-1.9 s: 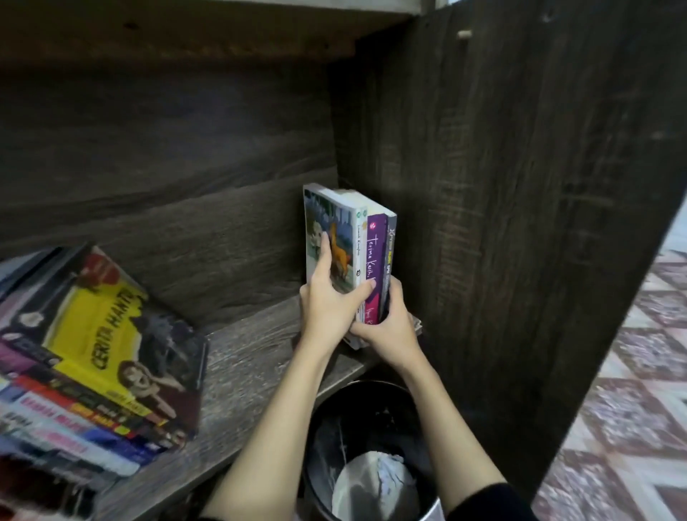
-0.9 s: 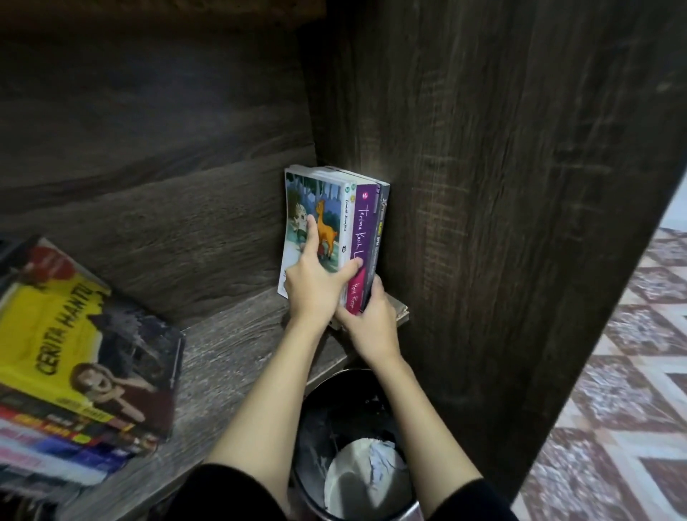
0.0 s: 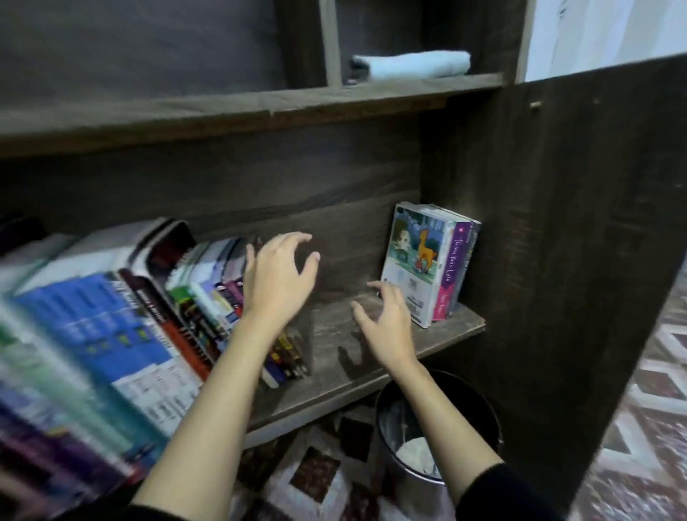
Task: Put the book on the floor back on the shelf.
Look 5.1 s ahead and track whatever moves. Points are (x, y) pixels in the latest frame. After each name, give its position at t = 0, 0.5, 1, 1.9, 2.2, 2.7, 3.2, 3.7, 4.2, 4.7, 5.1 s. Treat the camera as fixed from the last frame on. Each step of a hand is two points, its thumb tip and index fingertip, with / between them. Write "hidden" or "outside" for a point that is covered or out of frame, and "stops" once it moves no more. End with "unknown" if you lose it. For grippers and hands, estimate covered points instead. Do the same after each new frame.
bunch of yellow, red and black paperbacks: (277, 338) (261, 301) (270, 298) (370, 270) (409, 260) (412, 267) (407, 265) (400, 262) (397, 255) stops
bunch of small colourful books with Bahasa Melayu cover: (220, 306) (220, 306) (220, 306) (220, 306) (220, 306) (220, 306) (220, 306) (220, 306) (220, 306) (163, 340) (209, 325)
left hand: (315, 250)/(308, 235) (225, 297)/(223, 270) (260, 283)/(245, 250) (390, 262)/(375, 254) (438, 255)/(423, 235) (429, 337)/(404, 312) (426, 320)/(398, 298) (405, 320)/(388, 299) (258, 350)/(218, 325) (252, 348)/(200, 324) (286, 334)/(217, 316)
right hand: (354, 304)/(365, 284) (261, 353)/(287, 316) (281, 349)/(298, 313) (375, 326)/(388, 297) (406, 314)/(424, 293) (428, 292)/(444, 277) (420, 254)/(450, 232) (418, 250)/(453, 217) (308, 264)/(310, 254) (212, 285)/(191, 267) (200, 290)/(207, 258)

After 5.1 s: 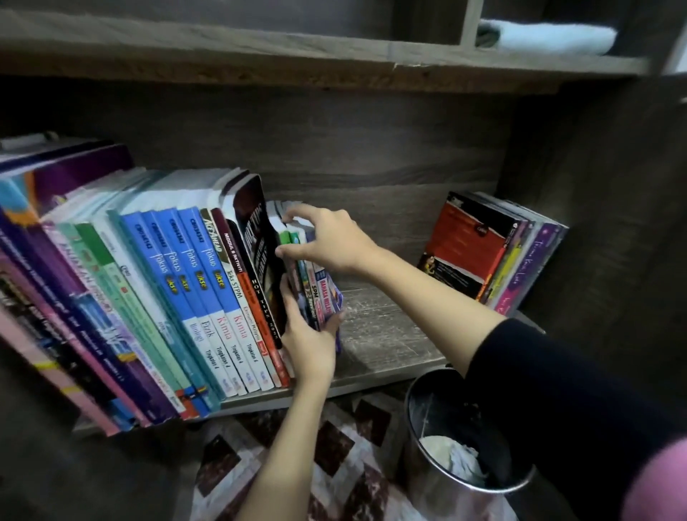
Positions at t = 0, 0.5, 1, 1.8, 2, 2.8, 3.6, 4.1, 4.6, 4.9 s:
bunch of small colourful books with Bahasa Melayu cover: (311, 279) (359, 265) (447, 263) (447, 255) (447, 255) (463, 260) stops
bunch of textbooks with black Hot Tips cover, orange and blue spines: (252, 279) (252, 279) (252, 279) (252, 279) (252, 279) (252, 279) (252, 279) (262, 279) (276, 269) (351, 258)
left hand: (345, 306)/(280, 276) (378, 328)/(338, 275) (467, 322)/(432, 270) (465, 306)/(433, 263) (463, 314)/(434, 265) (343, 260)/(314, 232) (204, 228)/(183, 196) (257, 228)/(231, 191) (295, 233)/(229, 183) (389, 231)/(362, 189)
right hand: (275, 246)/(283, 216) (371, 238)/(375, 221) (474, 235)/(478, 217) (500, 224)/(483, 193) (498, 223)/(486, 194) (427, 262)/(420, 245) (240, 335)/(269, 291) (250, 361)/(293, 307) (287, 362)/(313, 315) (354, 350)/(380, 311)

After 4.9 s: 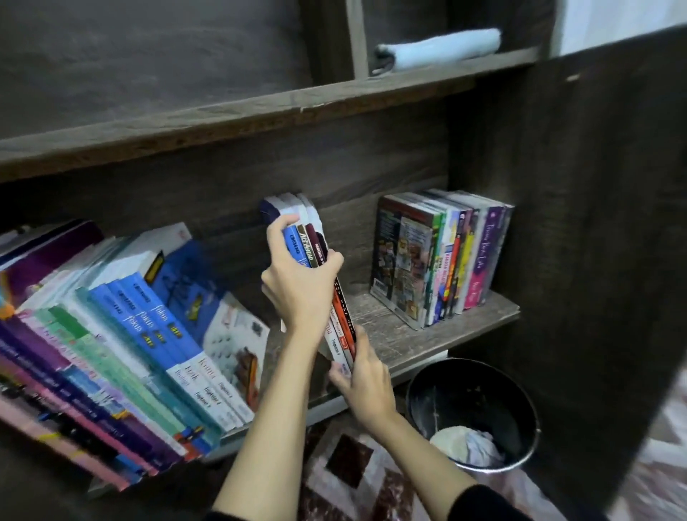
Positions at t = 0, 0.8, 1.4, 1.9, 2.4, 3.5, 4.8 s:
bunch of textbooks with black Hot Tips cover, orange and blue spines: (313, 279) (416, 256) (422, 256) (394, 294) stops
bunch of blue and white Fokus textbooks: (182, 322) (182, 322) (182, 322) (182, 322) (182, 322) (191, 307) (329, 267)
left hand: (333, 251)/(299, 219) (461, 244)/(399, 223) (442, 261)/(393, 227) (346, 271)/(336, 262) (223, 326)/(210, 314) (220, 350)/(169, 338) (378, 341)/(343, 325)
right hand: (336, 363)/(355, 321) (407, 335)/(429, 302) (404, 328)/(438, 293) (423, 303)/(430, 278) (318, 282)/(311, 266) (128, 287)/(146, 262) (328, 234)/(333, 213)

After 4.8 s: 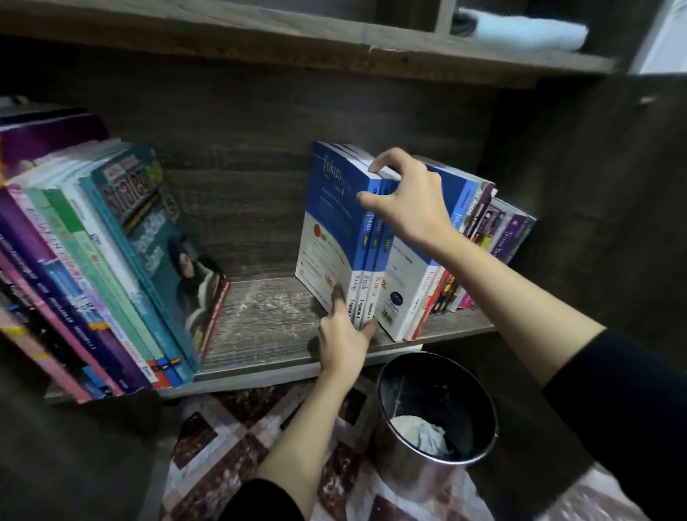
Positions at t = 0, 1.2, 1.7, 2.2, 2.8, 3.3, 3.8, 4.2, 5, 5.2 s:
bunch of blue and white Fokus textbooks: (346, 231) (385, 239) (414, 268) stops
bunch of teal and green textbooks: (134, 263) (134, 263) (134, 263) (134, 263) (125, 270) (127, 272) (177, 258) (272, 250) (363, 248) (363, 247)
left hand: (372, 318)/(339, 294) (392, 323)/(357, 278) (282, 283)/(240, 249) (176, 345)/(88, 322) (181, 342)/(111, 321) (178, 347)/(127, 328) (218, 352)/(170, 327) (294, 344)/(259, 312) (368, 334)/(330, 302) (368, 334)/(333, 307)
right hand: (359, 195)/(369, 174) (427, 202)/(440, 165) (328, 172)/(333, 147) (115, 201)/(133, 162) (29, 229)/(37, 164) (37, 211)/(55, 162) (143, 202)/(187, 204) (278, 201)/(311, 210) (389, 206)/(434, 176) (391, 205)/(435, 175)

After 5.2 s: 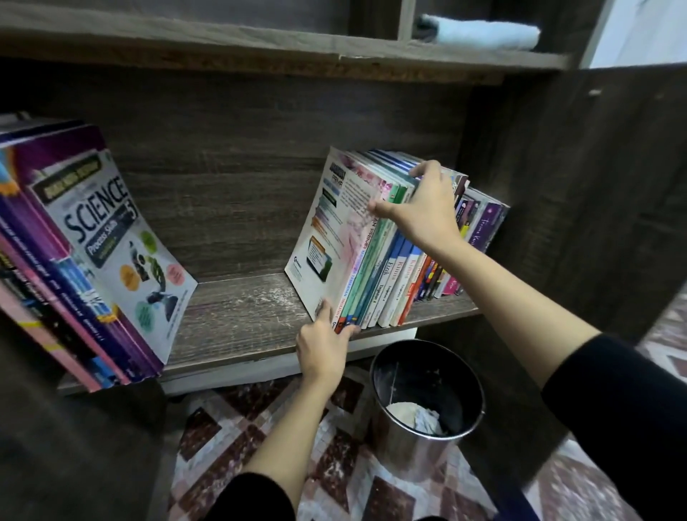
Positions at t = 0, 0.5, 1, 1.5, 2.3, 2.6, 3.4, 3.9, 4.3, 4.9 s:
bunch of teal and green textbooks: (346, 238) (339, 241) (339, 222) stops
bunch of purple and pink Science workbooks: (99, 252) (99, 252) (99, 252) (96, 250) (100, 252) (125, 243) (277, 226) (321, 234) (318, 232) (330, 277)
left hand: (356, 320)/(323, 297) (345, 325)/(310, 297) (141, 330)/(65, 311) (114, 326)/(13, 295) (128, 301)/(69, 284) (165, 327)/(107, 310) (298, 319)/(263, 284) (338, 318)/(299, 279) (340, 328)/(296, 283) (80, 333)/(4, 325)
right hand: (368, 197)/(407, 168) (359, 191)/(388, 152) (137, 207)/(155, 190) outside outside/(0, 132) (20, 174)/(94, 121) (270, 177)/(304, 184) (334, 175)/(379, 179) (337, 175)/(379, 136) (143, 202)/(167, 175)

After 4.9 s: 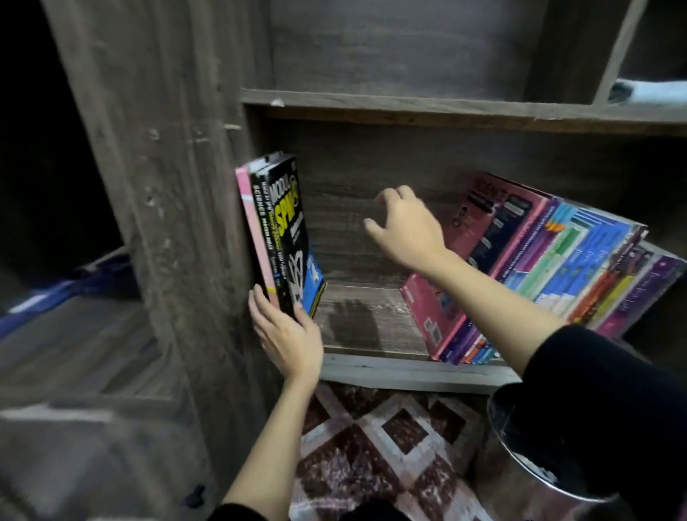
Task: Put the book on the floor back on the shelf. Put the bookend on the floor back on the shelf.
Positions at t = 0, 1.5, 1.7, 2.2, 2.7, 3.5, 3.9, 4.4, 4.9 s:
bunch of large pink and black books: (279, 236) (337, 242) (362, 247) (444, 255) (458, 257) (462, 257) stops
left hand: (297, 303)/(258, 288) (335, 328)/(306, 286) (346, 330)/(325, 284) (428, 344)/(407, 296) (443, 345)/(422, 291) (446, 348)/(421, 292) (473, 329)/(457, 297) (537, 435)/(530, 417) outside
right hand: (366, 218)/(379, 200) (344, 205)/(365, 183) (376, 208)/(399, 188) (465, 215)/(493, 192) (493, 226)/(517, 214) (494, 222)/(533, 194) (562, 262)/(570, 254) (622, 465)/(619, 443) outside

